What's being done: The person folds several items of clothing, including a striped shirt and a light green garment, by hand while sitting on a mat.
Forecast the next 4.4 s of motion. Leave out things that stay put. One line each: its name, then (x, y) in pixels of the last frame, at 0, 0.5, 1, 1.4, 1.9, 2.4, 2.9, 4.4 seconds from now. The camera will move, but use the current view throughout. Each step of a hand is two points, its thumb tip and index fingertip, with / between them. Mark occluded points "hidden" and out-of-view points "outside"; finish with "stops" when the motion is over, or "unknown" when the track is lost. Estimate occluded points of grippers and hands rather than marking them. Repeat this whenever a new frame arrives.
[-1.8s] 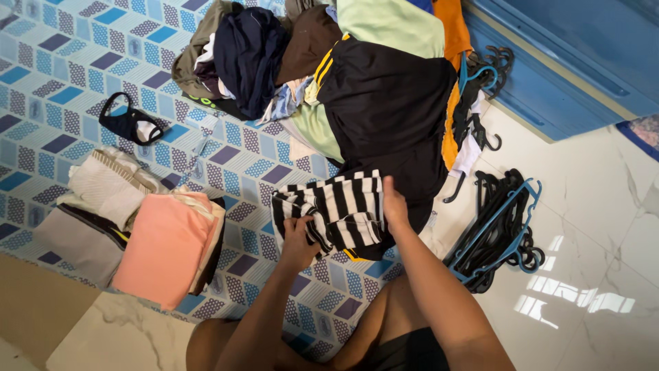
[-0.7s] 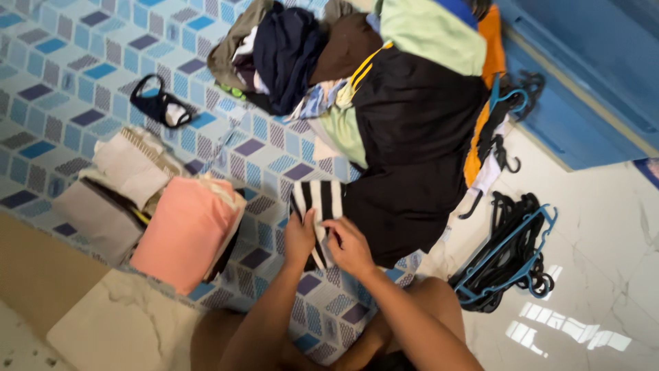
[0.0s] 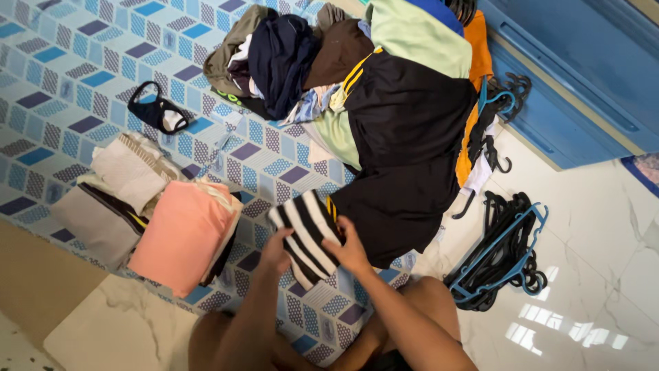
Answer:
black and white striped garment: (307, 237) (316, 250) (312, 238) (307, 241) (300, 212) (282, 217) (225, 118) (183, 140)
black shorts with orange waistband: (404, 149) (404, 149) (404, 149) (404, 149) (404, 149) (404, 149) (404, 149) (391, 186)
left hand: (293, 231)/(300, 224) (262, 238)/(270, 219) (280, 239)/(283, 234) (285, 252)/(287, 240) (286, 248)/(291, 238) (265, 231)/(261, 218) (271, 215)/(277, 222) (316, 241)/(303, 231)
right hand: (325, 241)/(340, 216) (334, 234)/(323, 214) (295, 258)/(287, 230) (319, 249)/(323, 249) (307, 231)/(313, 209) (293, 232)/(292, 203) (242, 129)/(232, 98) (460, 168)/(452, 170)

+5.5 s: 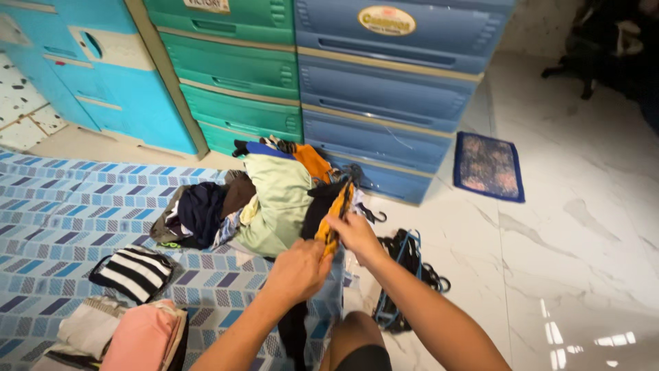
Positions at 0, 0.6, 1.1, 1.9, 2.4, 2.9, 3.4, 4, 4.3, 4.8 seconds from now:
black shorts with orange waistband: (317, 229) (305, 261) (316, 284) (292, 310) (285, 303) (303, 297) (268, 319) (232, 309) (214, 286) (273, 271)
black plastic hanger: (347, 204) (432, 264) (378, 287) (375, 305) (398, 257) (403, 267) (355, 269) stops
left hand: (332, 257)/(322, 253) (268, 223)/(261, 226) (328, 272)/(316, 276) (308, 267)/(308, 255) (286, 255)/(277, 240) (294, 292)/(287, 282) (256, 262)/(245, 273) (173, 301)/(153, 288) (151, 230)/(153, 220) (211, 250)/(191, 252)
right hand: (330, 218)/(333, 230) (423, 257)/(428, 270) (381, 267)/(376, 277) (378, 296)/(379, 313) (407, 267)/(394, 276) (405, 272)/(402, 292) (302, 298)/(309, 289) (345, 245)/(328, 245) (340, 209)/(321, 207) (365, 215)/(369, 211)

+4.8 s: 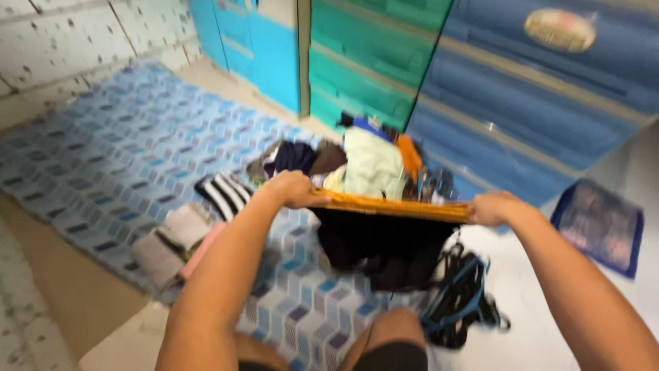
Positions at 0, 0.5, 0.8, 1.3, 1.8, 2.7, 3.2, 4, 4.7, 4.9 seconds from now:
black shorts with orange waistband: (385, 239) (343, 248) (344, 221) (352, 270) (358, 250) (351, 227) (339, 240) (345, 194) (320, 265) (321, 259)
left hand: (326, 203)/(305, 199) (304, 185)/(298, 176) (342, 230)/(345, 181) (369, 229)/(367, 229) (376, 220)/(380, 215) (298, 191)/(275, 157) (294, 209)/(297, 192) (276, 188)/(282, 177) (281, 264)/(280, 253) (283, 251)/(279, 240)
right hand: (468, 224)/(471, 222) (415, 198)/(417, 179) (395, 204)/(381, 194) (404, 164)/(399, 157) (350, 239)/(340, 231) (405, 213)/(408, 194) (399, 225)/(404, 217) (410, 197)/(408, 190) (357, 282)/(355, 270) (354, 272)/(356, 263)

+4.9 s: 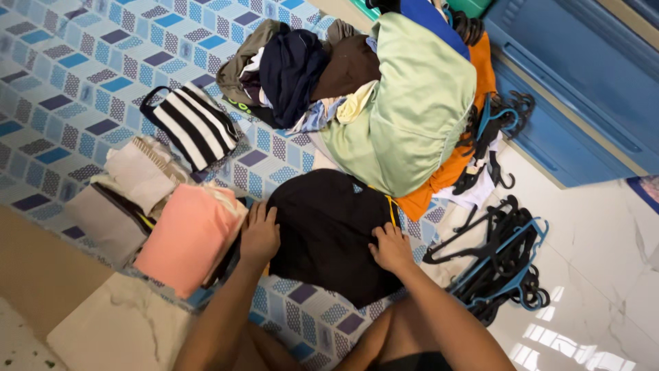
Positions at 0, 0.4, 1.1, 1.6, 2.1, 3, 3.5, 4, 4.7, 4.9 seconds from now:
black shorts with orange waistband: (329, 233) (323, 238) (328, 237) (332, 233) (332, 241) (338, 237) (334, 239) (334, 248) (335, 245) (335, 241)
left hand: (279, 224)/(272, 208) (284, 214)/(278, 209) (284, 231)/(283, 218) (291, 209)/(285, 206) (286, 230)/(283, 219) (308, 262)/(299, 257) (300, 199)/(297, 192) (282, 288)/(288, 260) (281, 222)/(267, 208) (275, 219)/(259, 210)
right hand: (370, 247)/(373, 234) (341, 208)/(333, 186) (332, 220)/(325, 212) (371, 210)/(368, 204) (365, 211)/(360, 198) (385, 252)/(383, 246) (345, 191)/(348, 182) (382, 270)/(367, 247) (376, 214)/(392, 198) (390, 211)/(403, 198)

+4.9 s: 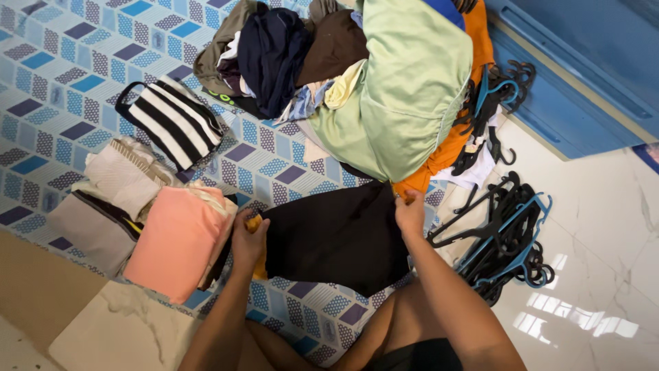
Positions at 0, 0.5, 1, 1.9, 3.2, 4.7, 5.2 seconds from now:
black shorts with orange waistband: (332, 239) (332, 239) (321, 236) (323, 227) (313, 221) stops
left hand: (266, 221)/(250, 212) (273, 234)/(263, 232) (253, 226)/(234, 217) (262, 242)/(240, 221) (301, 254)/(283, 234) (328, 240)/(324, 241) (327, 241)/(321, 240)
right hand: (388, 203)/(401, 188) (391, 227)/(414, 219) (373, 192)/(376, 193) (402, 232)/(398, 232) (365, 229)/(363, 219) (371, 252)/(362, 224) (375, 252)/(376, 226)

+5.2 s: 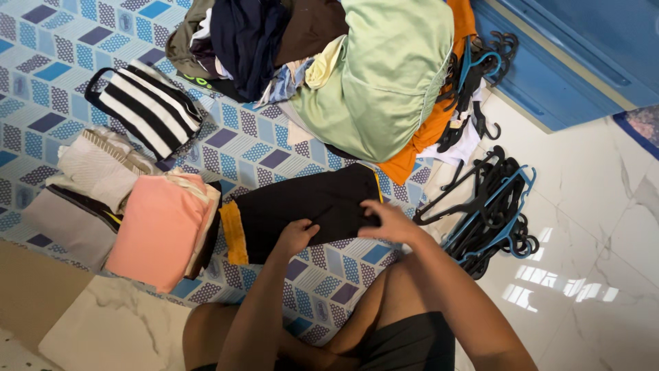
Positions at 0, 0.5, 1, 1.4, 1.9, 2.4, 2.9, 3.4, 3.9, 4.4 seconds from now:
black shorts with orange waistband: (301, 209) (303, 209) (302, 211) (304, 218) (306, 219) (332, 211) (327, 212) (332, 208) (297, 213) (293, 225)
left hand: (318, 225)/(312, 225) (329, 219)/(318, 216) (321, 235)/(311, 216) (281, 246)/(278, 236) (236, 233)/(238, 234) (296, 220)/(293, 219) (291, 222)/(266, 211) (326, 234)/(316, 208) (289, 211)/(278, 209) (283, 214)/(284, 208)
right hand: (365, 235)/(367, 209) (375, 211)/(379, 206) (366, 204)/(377, 190) (316, 236)/(312, 214) (317, 236)/(313, 212) (320, 207)/(312, 212) (329, 204)/(335, 196) (364, 212)/(365, 191) (299, 229)/(299, 203) (294, 269)/(283, 247)

